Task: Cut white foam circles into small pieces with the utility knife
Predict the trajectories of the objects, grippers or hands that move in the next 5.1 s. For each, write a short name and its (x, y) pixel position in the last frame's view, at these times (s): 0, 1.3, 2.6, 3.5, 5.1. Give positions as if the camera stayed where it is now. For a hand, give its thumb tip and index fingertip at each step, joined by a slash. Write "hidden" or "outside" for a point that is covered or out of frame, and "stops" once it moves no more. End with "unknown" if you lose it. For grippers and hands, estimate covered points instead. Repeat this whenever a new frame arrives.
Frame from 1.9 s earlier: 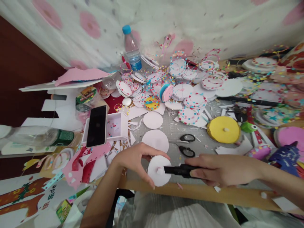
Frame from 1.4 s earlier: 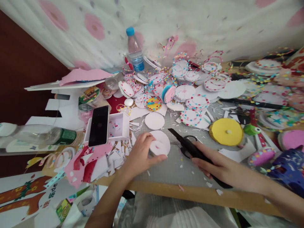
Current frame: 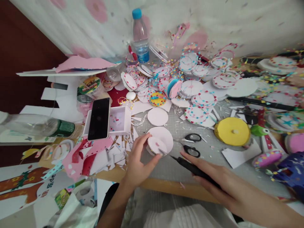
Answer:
black utility knife: (199, 172) (199, 179) (195, 174) hidden (204, 181)
layered white foam circle with pink center peg: (157, 146) (160, 148) (158, 147) (161, 148) (165, 153)
left hand: (157, 154)/(151, 136) (162, 158)/(156, 139) (161, 156)/(154, 138) (164, 156)/(159, 140) (166, 158)/(165, 151)
right hand: (198, 179)/(181, 154) (203, 185)/(186, 164) (208, 181)/(185, 161) unknown

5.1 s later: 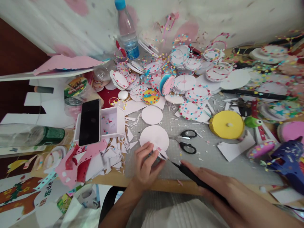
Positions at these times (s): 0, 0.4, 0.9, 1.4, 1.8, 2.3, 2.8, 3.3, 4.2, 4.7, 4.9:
black utility knife: (199, 181) (187, 170) (189, 168) (204, 171) (199, 169) (190, 164) (188, 161) (185, 159) (183, 159) (184, 158) (188, 159)
layered white foam circle with pink center peg: (160, 153) (154, 151) (154, 150) (162, 153) (161, 151) (156, 150) (153, 146) (151, 145) (150, 144) (150, 143) (153, 144)
left hand: (162, 158)/(160, 152) (159, 155)/(150, 147) (159, 155)/(149, 146) (165, 156)/(164, 150) (164, 155)/(161, 149) (161, 154)/(155, 146) (159, 150)/(150, 141) (156, 148)/(146, 138) stops
right hand: (203, 184)/(180, 164) (193, 175)/(173, 156) (192, 172)/(173, 154) (208, 174)/(185, 159) (200, 172)/(175, 157) (191, 168)/(173, 152) (185, 163)/(169, 146) (183, 160)/(167, 143) (184, 163)/(167, 146) (181, 161)/(166, 144) (190, 166)/(174, 148)

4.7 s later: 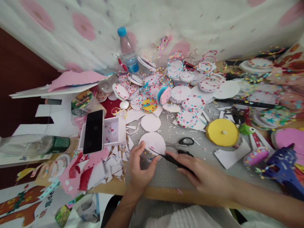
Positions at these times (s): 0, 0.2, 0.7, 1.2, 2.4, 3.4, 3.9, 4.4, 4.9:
black utility knife: (183, 166) (186, 166) (195, 152) (202, 155) stops
layered white foam circle with pink center peg: (150, 151) (153, 152) (147, 163) (169, 203) (163, 151) (158, 148) (163, 151) (162, 150) (165, 156)
left hand: (155, 156)/(146, 146) (156, 156)/(148, 146) (146, 170)/(138, 153) outside/(169, 187) (160, 146)/(169, 140) (158, 157)/(165, 135) (165, 158)/(172, 138) (162, 159)/(171, 139) (166, 165)/(177, 145)
right hand: (179, 169)/(165, 152) (187, 174)/(172, 156) (195, 161)/(190, 147) (174, 219)/(181, 211) (164, 147)/(169, 157) (159, 154)/(166, 156) (162, 157)/(162, 157) (162, 150)/(164, 159) (164, 158)/(166, 163)

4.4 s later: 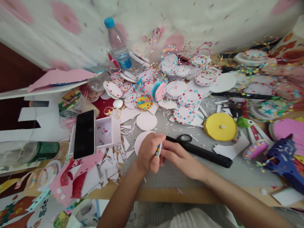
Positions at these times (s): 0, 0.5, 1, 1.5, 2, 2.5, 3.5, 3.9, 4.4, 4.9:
layered white foam circle with pink center peg: (159, 149) (162, 156) (156, 147) (161, 151) (159, 148) (159, 146) (157, 157) (153, 176) (163, 195) (166, 199)
left hand: (159, 160)/(168, 137) (163, 166)/(174, 143) (151, 155)/(162, 136) (161, 161)/(171, 141) (157, 157)/(166, 138) (154, 153)/(165, 137) (161, 173)/(158, 149) (157, 182)/(149, 172) (175, 214)/(159, 193) outside/(163, 192)
right hand: (158, 150)/(161, 159) (161, 158)/(163, 163) (159, 156)/(160, 163) (158, 154)/(161, 162) (159, 148)/(169, 161) (159, 147)/(169, 161) (156, 161)/(167, 166) (158, 177)/(161, 183) (168, 192)/(178, 202) (171, 194)/(185, 208)

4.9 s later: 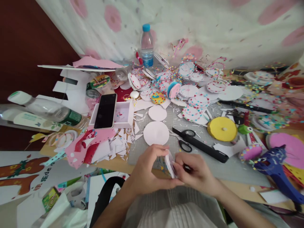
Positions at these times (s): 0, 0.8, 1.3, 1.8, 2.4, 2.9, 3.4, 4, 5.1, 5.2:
black utility knife: (201, 146) (201, 146) (201, 146) (201, 146) (203, 144) (184, 166) (185, 167) (180, 160) (181, 155) (181, 154)
layered white foam circle with pink center peg: (170, 165) (163, 153) (160, 154) (158, 150) (155, 139) (155, 142) (155, 142) (155, 140) (154, 137) (154, 136)
left hand: (181, 186)/(170, 155) (172, 175)/(162, 145) (166, 165)/(161, 150) (166, 165)/(156, 142) (158, 149)/(154, 130) (158, 152)/(155, 131) (158, 152)/(154, 131) (159, 148)/(154, 130) (158, 141)/(152, 129) (158, 140)/(153, 129)
right hand: (173, 164)/(184, 175) (172, 160)/(179, 165) (167, 159)/(163, 149) (188, 149)/(191, 156) (199, 149)/(199, 141) (182, 167)/(172, 151) (181, 167)/(173, 154) (176, 159)/(168, 148) (175, 154)/(174, 157) (175, 153)/(173, 156)

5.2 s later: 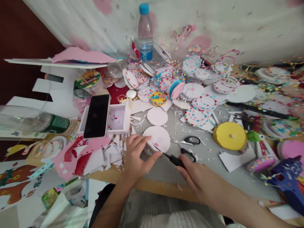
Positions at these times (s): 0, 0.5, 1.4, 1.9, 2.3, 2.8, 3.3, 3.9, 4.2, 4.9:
black utility knife: (185, 167) (185, 165) (194, 170) (194, 171) (213, 155) (215, 164) stops
layered white foam circle with pink center peg: (154, 147) (154, 146) (164, 154) (164, 151) (162, 149) (181, 171) (172, 172) (170, 173) (171, 177) (163, 162)
left hand: (159, 152)/(153, 139) (158, 148)/(153, 135) (170, 161)/(164, 142) (171, 154)/(166, 134) (172, 149)/(165, 132) (182, 165)/(178, 150) (170, 166)/(172, 153) (172, 179)/(170, 150) (174, 195)/(170, 154) (163, 169)/(168, 154)
right hand: (178, 167)/(176, 168) (179, 165)/(174, 163) (185, 171)/(183, 173) (189, 166)/(186, 177) (212, 161)/(214, 158) (187, 186)/(181, 164) (181, 190)/(170, 169) (180, 189)/(172, 171) (182, 189)/(173, 175) (168, 167)/(163, 161)

